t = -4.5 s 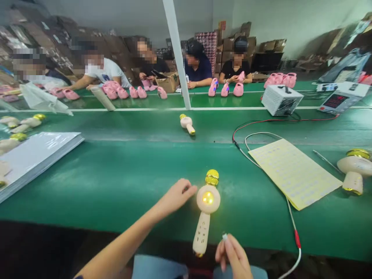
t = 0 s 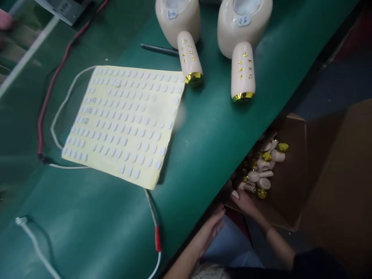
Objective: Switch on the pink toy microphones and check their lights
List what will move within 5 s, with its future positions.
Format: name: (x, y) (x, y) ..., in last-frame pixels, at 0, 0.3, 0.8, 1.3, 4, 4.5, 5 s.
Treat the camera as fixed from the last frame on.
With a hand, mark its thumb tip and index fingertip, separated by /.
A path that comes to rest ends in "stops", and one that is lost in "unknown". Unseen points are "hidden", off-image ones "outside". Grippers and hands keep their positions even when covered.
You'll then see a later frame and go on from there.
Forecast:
pink toy microphone with gold head: hidden (222, 205) (223, 237) outside hidden hidden hidden
left hand: (224, 209)/(224, 205) (232, 210)/(230, 209) (218, 270)/(214, 250) outside unknown
right hand: (229, 195)/(231, 194) (237, 193)/(236, 198) (254, 204)/(252, 208) unknown

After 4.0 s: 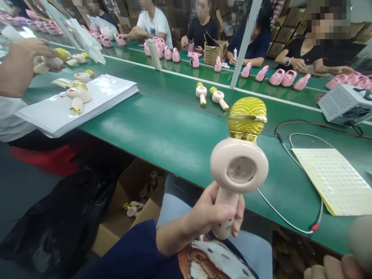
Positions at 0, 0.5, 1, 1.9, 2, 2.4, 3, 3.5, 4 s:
pink toy microphone with gold head: (239, 167) (243, 149) (246, 131) (231, 175) (231, 175) (230, 178) (231, 181) (232, 182) (233, 184)
pink toy microphone with gold head: hidden hidden hidden (260, 191) (260, 192) (260, 197) (264, 200) (267, 204) (270, 206)

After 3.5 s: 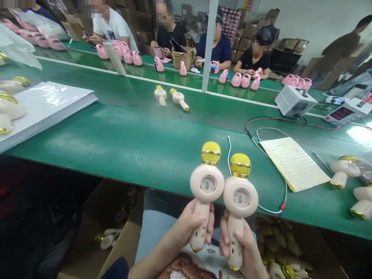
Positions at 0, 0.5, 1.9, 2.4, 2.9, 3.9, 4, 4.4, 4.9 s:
pink toy microphone with gold head: (207, 185) (208, 186) (212, 181) (212, 180) (209, 178) (205, 185) (204, 182) (209, 181) (209, 180)
pink toy microphone with gold head: (240, 198) (243, 200) (242, 194) (240, 190) (235, 185) (234, 193) (238, 189) (239, 181) (256, 184)
left hand: (206, 216)/(212, 209) (207, 218)/(212, 212) (207, 204)/(218, 208) (206, 199)/(219, 206) (208, 193)/(219, 199) (188, 200)/(198, 220) (193, 200)/(202, 215) (204, 204)/(202, 196) (197, 197)/(197, 191)
right hand: (236, 230)/(223, 218) (237, 232)/(224, 221) (240, 222)/(228, 214) (239, 213)/(227, 208) (239, 203)/(225, 201) (250, 233)/(235, 225) (240, 228)/(226, 213) (221, 211)/(233, 195) (235, 203)/(253, 199)

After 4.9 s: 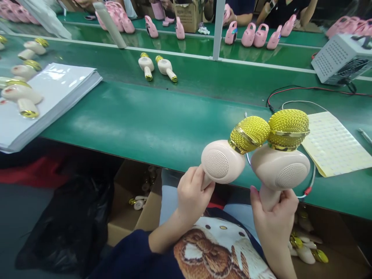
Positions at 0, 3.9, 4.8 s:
pink toy microphone with gold head: (223, 162) (215, 173) (221, 174)
pink toy microphone with gold head: (280, 168) (261, 201) (245, 174)
left hand: (210, 179)/(210, 173) (216, 200)/(221, 196) (217, 190)/(225, 192)
right hand: (252, 187)/(274, 184) (244, 221)/(236, 220) (248, 195)/(239, 191)

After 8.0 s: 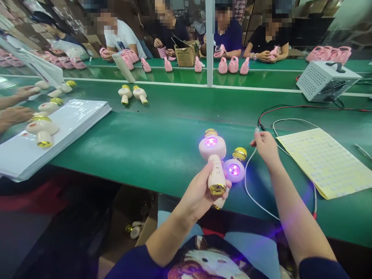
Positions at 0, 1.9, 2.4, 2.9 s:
pink toy microphone with gold head: (213, 150) hidden hidden (222, 101)
white charging cable with red tape: (314, 216) hidden hidden (322, 216)

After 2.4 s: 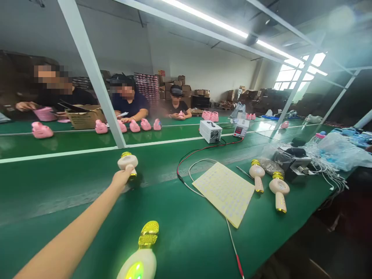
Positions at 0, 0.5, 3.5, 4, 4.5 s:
pink toy microphone with gold head: (138, 267) outside (162, 165) hidden hidden
white charging cable with red tape: hidden (236, 274) (246, 259) (243, 258) (243, 258)

